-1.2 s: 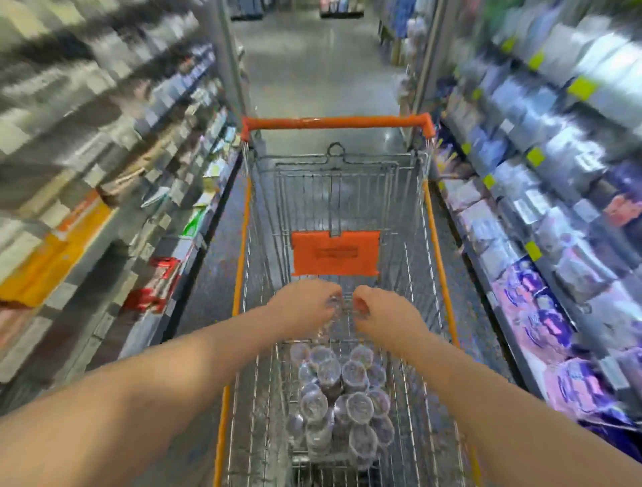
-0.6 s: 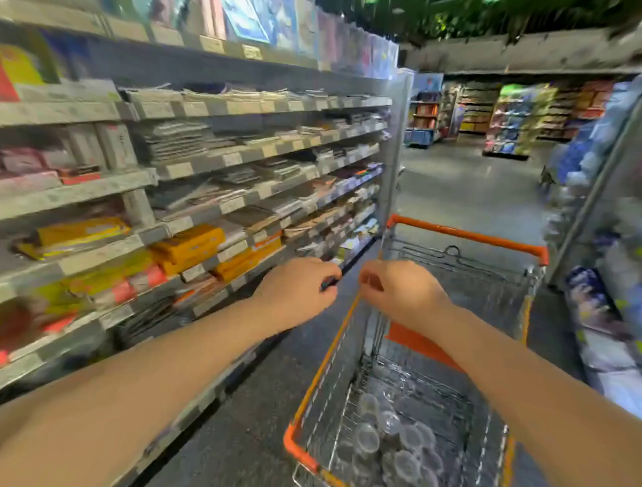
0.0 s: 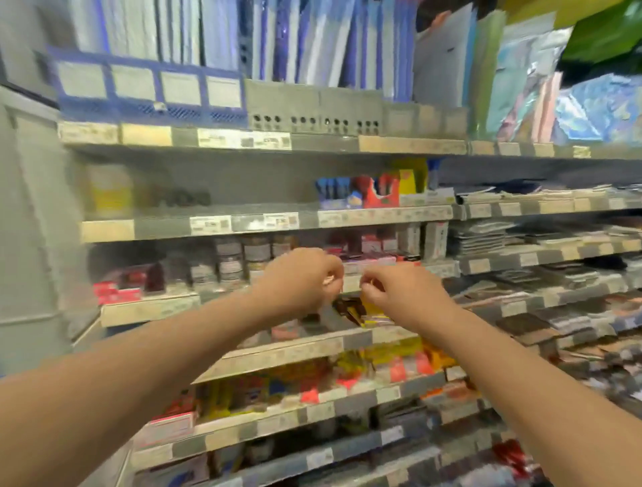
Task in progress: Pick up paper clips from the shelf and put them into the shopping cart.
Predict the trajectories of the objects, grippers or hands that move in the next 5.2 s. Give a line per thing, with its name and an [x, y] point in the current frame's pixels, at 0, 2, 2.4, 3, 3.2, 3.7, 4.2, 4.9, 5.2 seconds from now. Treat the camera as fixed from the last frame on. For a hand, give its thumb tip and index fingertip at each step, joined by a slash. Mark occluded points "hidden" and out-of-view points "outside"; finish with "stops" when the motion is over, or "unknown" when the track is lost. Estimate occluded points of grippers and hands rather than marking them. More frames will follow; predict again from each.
clear round tub of colored paper clips: hidden [185, 202] [185, 205] [211, 194] [217, 188] [243, 186] [359, 207] hidden hidden
clear round paper clip tub with red and white label: hidden [209, 201] [213, 202] [232, 193] [240, 192] [262, 193] [432, 233] hidden hidden
left hand: [343, 276]/[344, 277] [202, 209]/[190, 196] [201, 209]/[194, 193] [219, 199]/[218, 193] [228, 190]/[226, 184] [259, 193]/[256, 180] [394, 224]/[391, 194] unknown
right hand: [362, 277]/[358, 282] [201, 203]/[201, 195] [201, 209]/[200, 200] [225, 199]/[224, 188] [232, 199]/[232, 184] [254, 206]/[251, 184] [402, 254]/[416, 213] unknown

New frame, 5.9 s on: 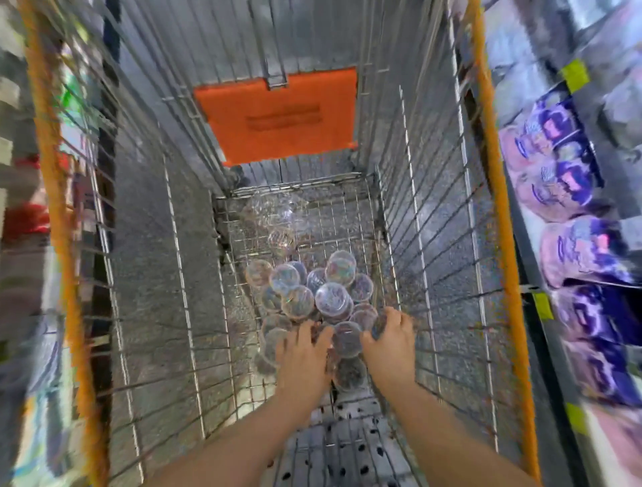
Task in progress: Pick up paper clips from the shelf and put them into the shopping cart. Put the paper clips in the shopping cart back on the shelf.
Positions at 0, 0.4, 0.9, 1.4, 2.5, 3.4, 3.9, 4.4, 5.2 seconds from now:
clear round tub of colored paper clips: [317, 334] [310, 328] [302, 310] [303, 304] [295, 301] hidden hidden hidden hidden
clear round paper clip tub with red and white label: [380, 325] [373, 319] [359, 286] [337, 269] [351, 266] hidden hidden hidden hidden
left hand: [330, 362]/[330, 322] [309, 322]/[297, 301] [296, 305]/[282, 283] [330, 310]/[312, 292] [315, 315]/[301, 279] unknown
right hand: [363, 329]/[386, 307] [368, 315]/[372, 298] [358, 279]/[352, 273] [357, 277]/[321, 246] [360, 278]/[337, 247] unknown

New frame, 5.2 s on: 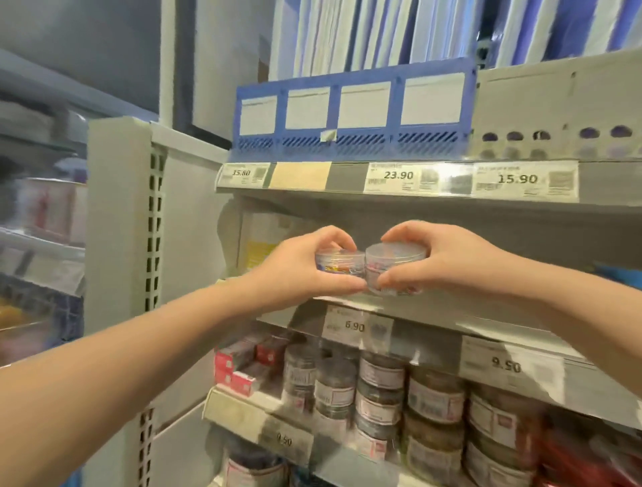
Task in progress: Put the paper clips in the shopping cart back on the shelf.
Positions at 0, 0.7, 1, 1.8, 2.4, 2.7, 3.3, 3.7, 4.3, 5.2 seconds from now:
clear round tub of colored paper clips: [340, 267] [317, 263] [318, 271] [316, 271] [316, 273] [317, 271] [319, 270] [333, 257] [331, 247] [332, 247]
clear round paper clip tub with red and white label: [395, 267] [346, 270] [343, 271] [332, 266] [329, 265] [330, 270] stops
left hand: [368, 285]/[360, 253] [331, 281]/[330, 256] [328, 289]/[326, 257] [330, 287]/[330, 258] [331, 288]/[331, 256] [331, 289]/[334, 254] [330, 292]/[333, 246] [329, 288]/[330, 239] [328, 280]/[330, 239] [328, 277]/[330, 239]
right hand: [372, 279]/[373, 239] [334, 278]/[335, 250] [328, 277]/[336, 254] [337, 277]/[346, 269] [334, 277]/[338, 272] [330, 284]/[329, 264] [317, 291]/[310, 266] [332, 275]/[333, 256] [329, 257]/[330, 245] [326, 261]/[330, 249]

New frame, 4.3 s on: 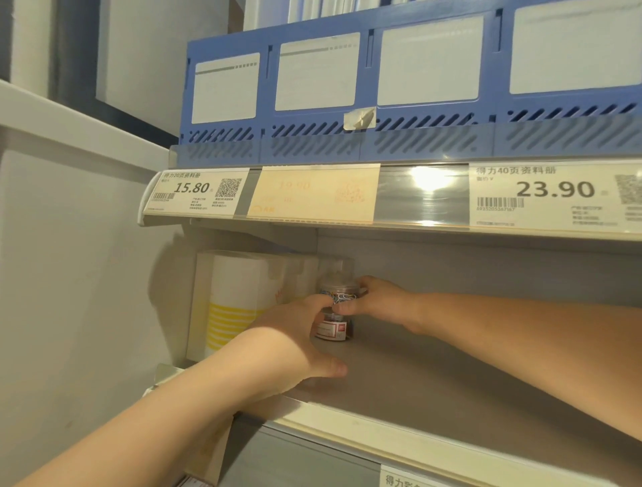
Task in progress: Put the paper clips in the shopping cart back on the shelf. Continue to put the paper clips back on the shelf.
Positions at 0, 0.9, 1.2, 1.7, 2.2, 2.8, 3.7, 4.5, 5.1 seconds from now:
left hand: [349, 362]/[343, 288] [348, 358]/[343, 288] [348, 356]/[343, 287] [348, 353]/[344, 286] [353, 332]/[365, 334] unknown
right hand: [336, 310]/[335, 290] [331, 315]/[334, 296] [332, 316]/[333, 296] [336, 327]/[340, 303] [453, 344]/[444, 339] unknown

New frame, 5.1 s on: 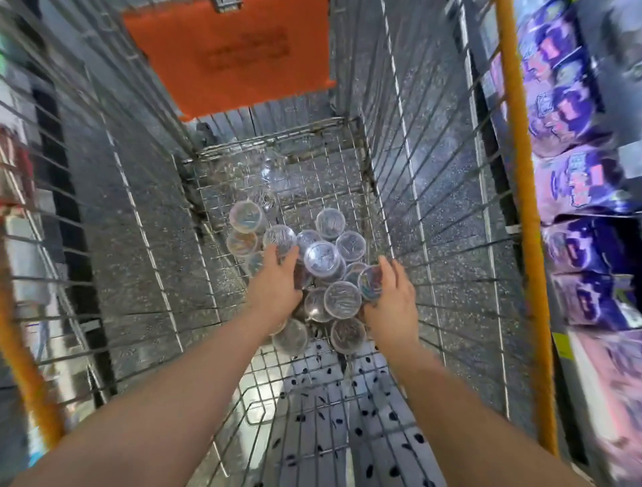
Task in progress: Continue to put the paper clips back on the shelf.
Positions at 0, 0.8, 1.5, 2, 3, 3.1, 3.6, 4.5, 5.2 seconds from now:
clear round tub of multicolored paper clips: [372, 282] [362, 246] [256, 132] hidden hidden hidden hidden hidden hidden
clear round lidded tub of paper clips: [298, 275] [274, 254] hidden hidden hidden hidden hidden hidden hidden
left hand: [301, 290]/[295, 238] [289, 280]/[273, 238] unknown
right hand: [373, 305]/[384, 254] [352, 278]/[372, 228] unknown

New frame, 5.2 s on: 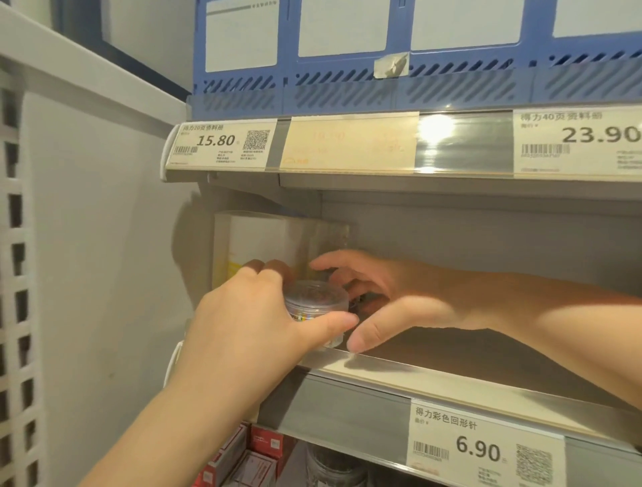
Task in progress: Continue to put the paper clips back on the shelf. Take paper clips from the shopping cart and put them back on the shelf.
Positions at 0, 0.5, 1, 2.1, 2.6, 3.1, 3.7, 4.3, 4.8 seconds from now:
clear round lidded tub of paper clips: [315, 311] [344, 249] [337, 265] [356, 283] [356, 283] hidden hidden hidden hidden
left hand: [364, 321]/[294, 272] [370, 325]/[290, 279] [367, 315]/[294, 276] [440, 350]/[377, 325] unknown
right hand: [347, 348]/[306, 270] [331, 270]/[344, 222] [328, 280]/[345, 230] [452, 300]/[450, 306] unknown

